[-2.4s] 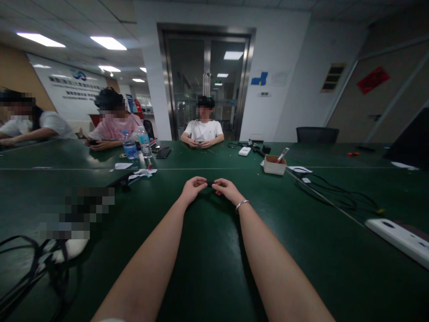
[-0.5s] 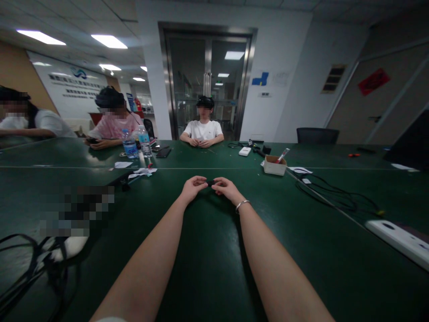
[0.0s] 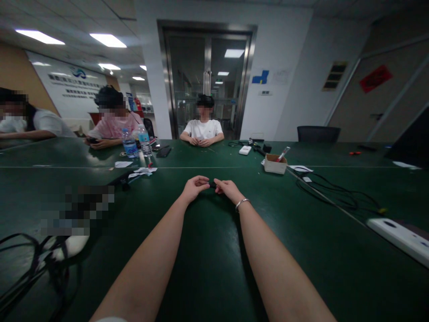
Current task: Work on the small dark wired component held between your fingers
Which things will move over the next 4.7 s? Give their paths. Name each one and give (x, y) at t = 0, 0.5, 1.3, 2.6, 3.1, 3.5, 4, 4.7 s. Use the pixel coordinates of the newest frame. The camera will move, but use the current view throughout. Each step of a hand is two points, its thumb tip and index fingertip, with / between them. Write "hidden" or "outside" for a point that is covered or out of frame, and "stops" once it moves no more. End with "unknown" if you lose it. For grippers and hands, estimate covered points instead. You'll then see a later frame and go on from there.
right hand: (213, 179)/(216, 190) (212, 181)/(214, 188) (213, 184)/(213, 184) (212, 181)/(212, 181) (211, 185)/(212, 184) (212, 184)/(212, 184) (211, 186)/(211, 180) (211, 187)/(212, 180)

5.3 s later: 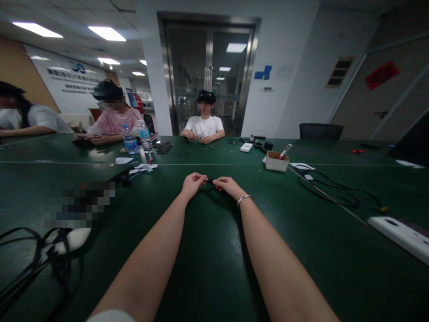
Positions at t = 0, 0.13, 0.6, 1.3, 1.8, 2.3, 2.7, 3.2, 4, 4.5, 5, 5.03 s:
left hand: (208, 176)/(205, 178) (208, 176)/(205, 177) (208, 177)/(207, 179) (209, 177)/(207, 187) (209, 177)/(207, 188) (208, 177)/(207, 187) (208, 177)/(207, 187) (208, 176)/(206, 187) (209, 179)/(208, 181) (210, 180)/(209, 179) (209, 177)/(208, 186) (209, 176)/(208, 186)
right hand: (212, 181)/(213, 183) (211, 182)/(213, 180) (214, 181)/(214, 183) (214, 181)/(214, 181) (216, 181)/(214, 175) (216, 179)/(216, 174) (216, 180)/(215, 175) stops

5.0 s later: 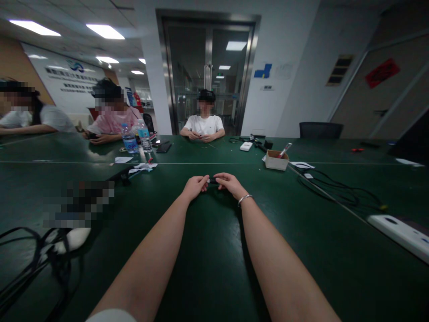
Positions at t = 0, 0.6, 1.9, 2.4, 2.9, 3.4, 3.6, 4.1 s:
left hand: (209, 176)/(208, 185) (211, 180)/(209, 180) (212, 184)/(210, 180) (212, 183)/(208, 178) (210, 178)/(210, 177) stops

